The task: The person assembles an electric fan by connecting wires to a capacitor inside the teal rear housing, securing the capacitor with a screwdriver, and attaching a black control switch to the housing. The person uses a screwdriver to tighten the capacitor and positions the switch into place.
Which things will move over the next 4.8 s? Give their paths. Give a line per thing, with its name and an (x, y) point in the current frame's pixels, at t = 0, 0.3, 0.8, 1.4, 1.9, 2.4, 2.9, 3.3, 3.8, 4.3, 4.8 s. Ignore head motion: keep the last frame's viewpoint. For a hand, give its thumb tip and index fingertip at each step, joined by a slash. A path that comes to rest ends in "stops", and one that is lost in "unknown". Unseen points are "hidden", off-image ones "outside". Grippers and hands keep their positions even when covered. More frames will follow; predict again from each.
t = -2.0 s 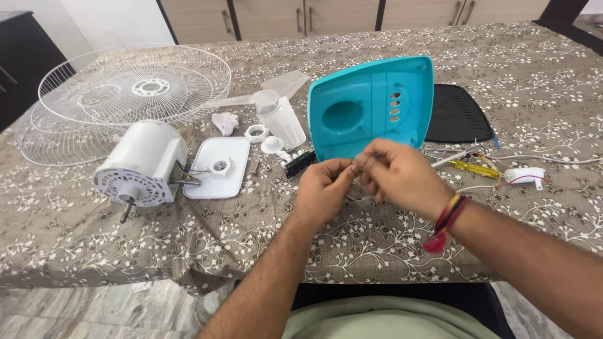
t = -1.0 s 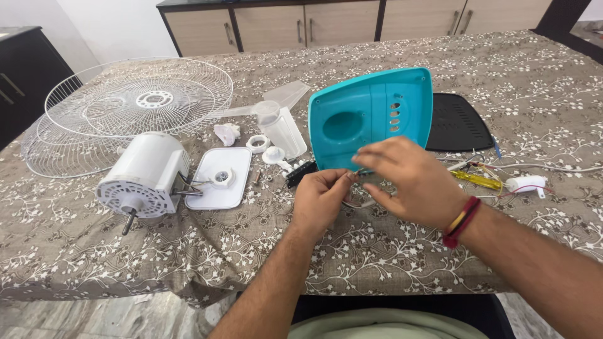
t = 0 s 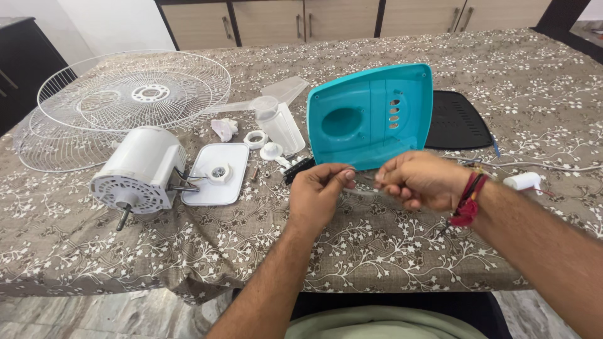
grey sleeved wire cable: (364, 192) (366, 197) (364, 203) (372, 198) (373, 208) (370, 205) (376, 214) (378, 214) (374, 207) (367, 206) (381, 202)
left hand: (351, 172)/(353, 168) (357, 181)/(359, 173) (350, 176)/(354, 185) (358, 182)/(353, 172) (357, 180)/(356, 181) (354, 174)/(357, 173) (361, 183)/(359, 182) (366, 187)/(365, 181) (353, 179)/(351, 180) (355, 178)/(359, 179) (359, 180)/(365, 184)
right hand: (384, 182)/(381, 185) (385, 184)/(380, 186) (363, 181)/(347, 173) (369, 177)/(376, 192) (380, 141)/(345, 157) (367, 170)/(366, 177) (380, 158)/(368, 156) (379, 150)/(384, 165) (381, 164)/(386, 144) (365, 180)/(368, 183) (370, 174)/(366, 174)

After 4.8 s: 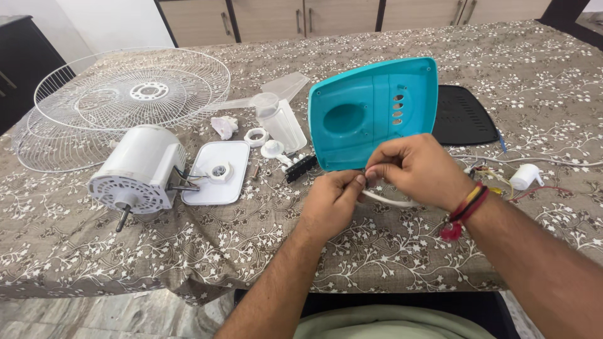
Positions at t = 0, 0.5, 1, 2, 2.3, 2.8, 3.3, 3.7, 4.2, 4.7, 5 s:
grey sleeved wire cable: (384, 201) (383, 207) (374, 204) (369, 203) (351, 184) (379, 137) (359, 125) (359, 138) (380, 142) (353, 126) (373, 145)
yellow-handled screwdriver: (492, 190) (492, 190) (492, 190) (492, 190) (492, 190) (492, 190) (492, 190) (492, 190) (468, 201) (450, 209) (441, 202)
left hand: (362, 178)/(368, 182) (364, 180)/(365, 183) (355, 170)/(358, 183) (361, 180)/(357, 177) (342, 162)/(344, 162) (336, 159)/(335, 148) (333, 170)/(330, 141) (340, 177)/(335, 143) (340, 176)/(325, 143) (347, 175)/(335, 145) (346, 175)/(335, 147)
right hand: (374, 171)/(370, 171) (368, 168)/(361, 157) (368, 176)/(377, 157) (371, 173)/(366, 174) (359, 188)/(376, 163) (383, 143)/(387, 138) (368, 133)/(371, 133) (368, 150)/(368, 133) (433, 154)/(421, 156) (385, 150)/(362, 132) (403, 139)/(400, 121)

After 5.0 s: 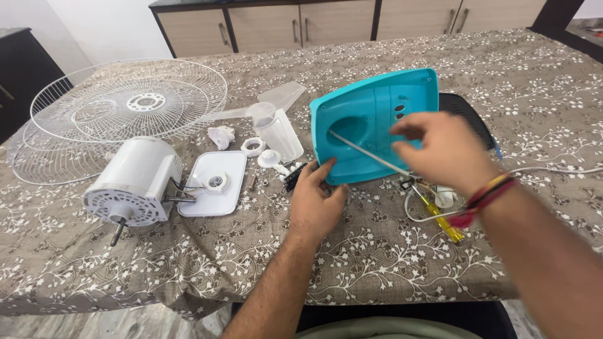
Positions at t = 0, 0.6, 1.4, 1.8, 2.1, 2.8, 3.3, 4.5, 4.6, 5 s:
teal plastic fan housing: (375, 125) (376, 126) (373, 124) (374, 125) (378, 130) (371, 122) (373, 122) (388, 131) stops
grey sleeved wire cable: (371, 155) (375, 158) (358, 159) (356, 152) (359, 146) (356, 148) (361, 144) (356, 146) (372, 154) (376, 154)
white cylindrical capacitor: (445, 197) (418, 196) (382, 196) (388, 196) (394, 198) (404, 208) (406, 206) (389, 203) (394, 201) (405, 202)
left hand: (346, 185)/(334, 158) (346, 187)/(333, 159) (345, 184)/(333, 161) (337, 187)/(336, 161) (329, 177)/(334, 152) (322, 174)/(324, 151) (323, 175)/(326, 152) (336, 183)/(346, 162) (336, 184)/(347, 160) (335, 189)/(345, 159)
right hand: (402, 149)/(398, 131) (421, 195)/(422, 181) (381, 177)/(384, 177) (381, 172)/(383, 167) (387, 157)/(382, 150) (384, 170)/(381, 160) (389, 154)/(391, 148) (369, 150)/(372, 138) (397, 143)/(389, 135) (452, 150)/(449, 144)

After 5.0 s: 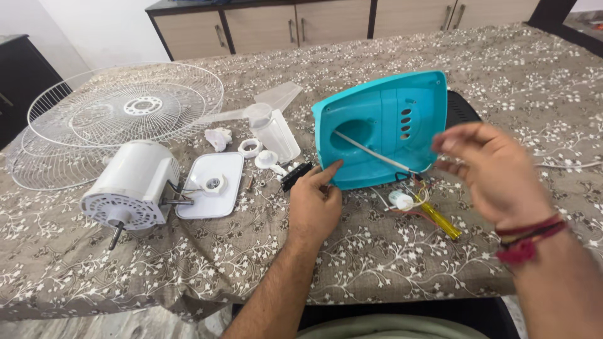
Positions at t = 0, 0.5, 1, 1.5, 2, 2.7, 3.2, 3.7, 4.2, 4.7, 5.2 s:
teal plastic fan housing: (381, 130) (382, 131) (382, 133) (382, 138) (379, 137) (377, 140) (375, 133) (379, 142) (375, 142) stops
grey sleeved wire cable: (371, 153) (371, 170) (367, 154) (367, 128) (343, 137) (337, 152) (339, 153) (342, 156) (352, 157) (351, 158) (346, 159)
white cylindrical capacitor: (400, 201) (393, 216) (385, 199) (384, 148) (356, 161) (339, 171) (339, 171) (339, 171) (339, 171) (339, 171) (362, 187)
left hand: (331, 188)/(341, 159) (330, 188)/(340, 156) (334, 180)/(340, 158) (322, 174)/(333, 154) (328, 172)/(327, 146) (343, 185)/(327, 149) (335, 181)/(325, 150) (337, 177)/(329, 155) (337, 174)/(325, 154) (345, 184)/(330, 156) (347, 186)/(336, 168)
right hand: (446, 148)/(443, 142) (421, 209)/(390, 184) (393, 207)/(379, 193) (395, 136)/(388, 124) (366, 153)/(361, 142) (388, 169)/(369, 164) (386, 168)/(381, 175) (382, 167)/(377, 163) (417, 173)/(404, 166) (420, 181)/(405, 162) (367, 209)/(362, 183)

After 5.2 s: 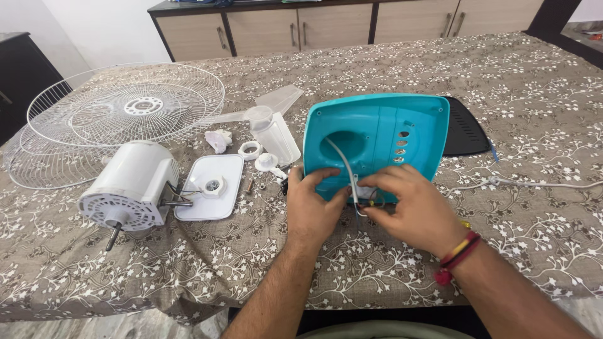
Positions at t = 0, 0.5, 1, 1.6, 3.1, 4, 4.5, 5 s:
teal plastic fan housing: (375, 148) (376, 149) (373, 153) (375, 155) (364, 150) stops
grey sleeved wire cable: (347, 164) (356, 151) (361, 144) (362, 146) (376, 147) (376, 152) (380, 156) (352, 124)
white cylindrical capacitor: (364, 191) (367, 176) (370, 162) (371, 161) (370, 154) stops
left hand: (347, 190)/(336, 172) (320, 193)/(337, 168) (323, 187)/(333, 177) (327, 189)/(331, 170) (342, 164)/(343, 146) (348, 162)/(343, 152) (352, 161)/(346, 152) (352, 159)/(348, 150)
right hand: (367, 213)/(363, 187) (375, 188)/(368, 170) (385, 156)/(376, 155) (391, 158)/(384, 153) (376, 167)/(369, 155) (377, 178)/(373, 165) (447, 172)/(442, 157) (361, 162)/(358, 145)

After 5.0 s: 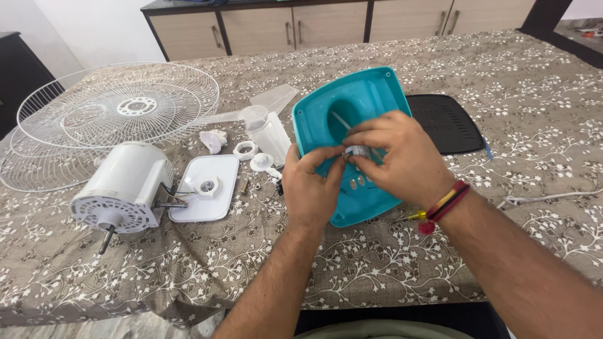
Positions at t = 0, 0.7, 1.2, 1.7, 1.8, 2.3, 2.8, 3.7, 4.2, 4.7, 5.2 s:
teal plastic fan housing: (356, 145) (372, 144) (374, 142) (374, 142) (374, 142) (374, 142) (374, 142) (369, 146) (366, 144) (367, 145) (371, 146)
grey sleeved wire cable: (343, 122) (358, 119) (357, 119) (358, 120) (360, 121) (357, 124) (355, 124) (356, 121) (358, 119) (359, 119) (363, 120)
white cylindrical capacitor: (358, 153) (371, 152) (370, 152) (371, 152) (372, 152) (369, 156) (366, 157) (361, 159) stops
small metal screw: hidden hidden hidden hidden hidden (315, 169) (323, 163) (335, 133) (344, 144) (343, 145) (349, 146)
left hand: (344, 157)/(339, 149) (298, 146)/(290, 117) (244, 146)/(237, 147) (244, 142)/(237, 142) (240, 129)/(239, 134) (308, 158)/(307, 159) (324, 166)/(322, 152) (337, 135)/(332, 125) (344, 153)/(341, 138) (341, 154)/(338, 140) (348, 152)/(344, 139)
right hand: (352, 160)/(349, 143) (365, 156)/(362, 142) (364, 155)/(362, 142) (365, 156)/(364, 144) (365, 154)/(364, 141) (362, 158)/(361, 146) (359, 160)/(357, 147) (362, 150)/(359, 139) (360, 151)/(360, 144) (360, 147)/(361, 144) (361, 146)/(365, 146)

